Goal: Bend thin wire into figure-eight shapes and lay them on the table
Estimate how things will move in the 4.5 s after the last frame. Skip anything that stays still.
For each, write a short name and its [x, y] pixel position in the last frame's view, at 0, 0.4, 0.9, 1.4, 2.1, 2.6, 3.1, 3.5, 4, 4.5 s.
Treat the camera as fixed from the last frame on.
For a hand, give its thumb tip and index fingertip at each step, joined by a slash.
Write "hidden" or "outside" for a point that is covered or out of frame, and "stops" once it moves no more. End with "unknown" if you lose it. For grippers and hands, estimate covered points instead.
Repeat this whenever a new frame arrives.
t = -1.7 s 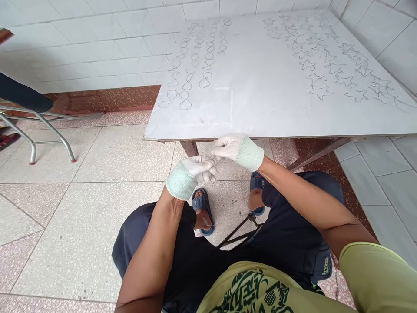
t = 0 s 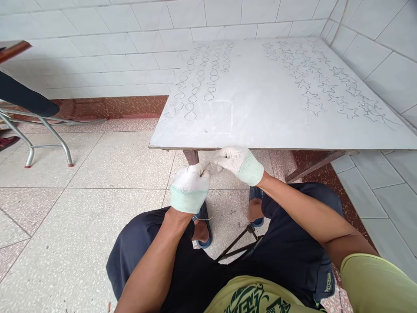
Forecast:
left hand: [204, 169]/[210, 173] [203, 171]/[209, 166] [204, 170]/[212, 169] [199, 172]/[207, 168] [200, 164]/[200, 173] [200, 162]/[200, 173] [199, 161]/[201, 168] [202, 165]/[203, 173] [209, 162]/[213, 171] [204, 166]/[206, 179]
right hand: [215, 160]/[217, 169] [214, 162]/[219, 171] [215, 162]/[219, 172] [215, 164]/[215, 171] [215, 161]/[217, 169] [214, 162]/[216, 170] [211, 162]/[214, 170] [210, 164]/[212, 175] [215, 161]/[215, 166] [209, 163]/[209, 166]

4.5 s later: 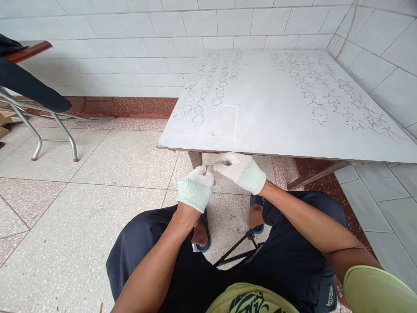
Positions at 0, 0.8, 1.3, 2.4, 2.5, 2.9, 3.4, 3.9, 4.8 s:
thin metal wire: [210, 166] [216, 168] [217, 171] [212, 170] [213, 170] [214, 176] stops
left hand: [209, 168]/[210, 182] [213, 170]/[216, 174] [212, 175]/[214, 180] [212, 171]/[215, 179] [213, 173]/[218, 171] [217, 175]/[221, 170] [219, 169]/[219, 171] [218, 173]/[214, 180] [215, 168]/[213, 174]
right hand: [215, 166]/[215, 168] [220, 168]/[224, 178] [220, 168]/[225, 177] [219, 166]/[223, 175] [220, 167]/[224, 176] [223, 170]/[225, 177] [224, 168]/[228, 177] [222, 170]/[226, 177] [216, 174]/[222, 182]

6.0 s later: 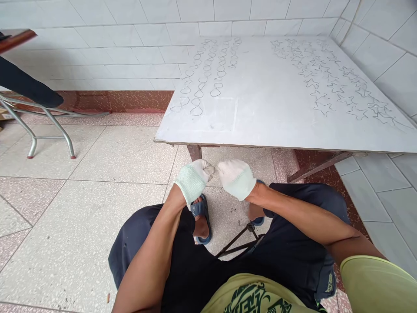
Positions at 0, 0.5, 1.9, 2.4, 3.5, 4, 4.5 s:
thin metal wire: [212, 169] [211, 168] [212, 163] [209, 158] [214, 160] stops
left hand: [211, 165]/[210, 172] [210, 167]/[208, 171] [211, 158]/[208, 166] [203, 151]/[205, 157] [213, 156]/[211, 164] [209, 156]/[206, 163] [209, 156]/[205, 163]
right hand: [219, 168]/[222, 173] [216, 168]/[217, 171] [215, 170]/[217, 161] [219, 163]/[217, 165] stops

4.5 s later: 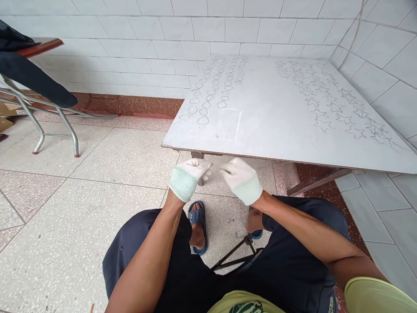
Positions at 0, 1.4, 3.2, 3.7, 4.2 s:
thin metal wire: [216, 167] [218, 188] [219, 171] stops
left hand: [214, 164]/[209, 170] [221, 189]/[215, 193] unknown
right hand: [220, 168]/[219, 175] [221, 192]/[224, 199] [224, 172]/[226, 176] [223, 172]/[227, 176] [227, 171]/[222, 176]

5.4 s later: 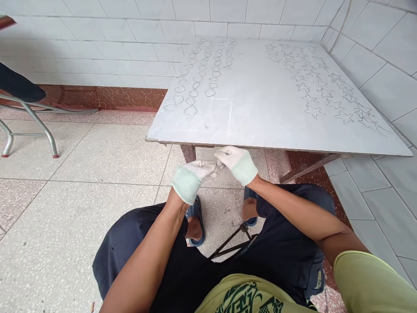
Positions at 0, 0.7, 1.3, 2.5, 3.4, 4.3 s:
left hand: [220, 167]/[213, 168] [223, 169]/[217, 172] [216, 164]/[207, 170] [214, 163]/[209, 167] [216, 165]/[210, 171] [209, 166]/[207, 167]
right hand: [215, 154]/[214, 158] [212, 158]/[216, 162] [212, 154]/[216, 163] [217, 160]/[215, 166] [214, 159]/[210, 167] [216, 161]/[209, 165]

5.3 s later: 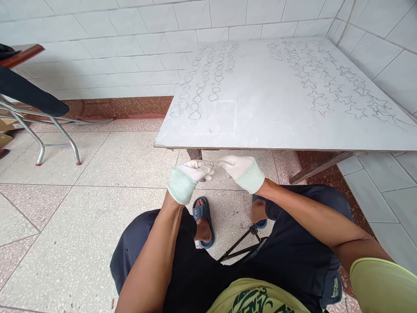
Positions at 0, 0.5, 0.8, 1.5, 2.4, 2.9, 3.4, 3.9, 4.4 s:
thin metal wire: [216, 163] [214, 165] [213, 163] [213, 165] [220, 186] [224, 190] [223, 185] [222, 181] [222, 178]
left hand: [216, 168]/[211, 169] [215, 170]/[212, 169] [212, 170]/[208, 166] [211, 168]/[205, 172] [215, 190]/[215, 190] [218, 195]/[219, 194] [215, 189]/[215, 187] [219, 184]/[215, 185] [213, 183]/[214, 184]
right hand: [222, 162]/[213, 163] [219, 165]/[212, 167] [220, 164]/[213, 165] [219, 166]/[211, 167] [226, 186]/[227, 195] [229, 194]/[237, 199] unknown

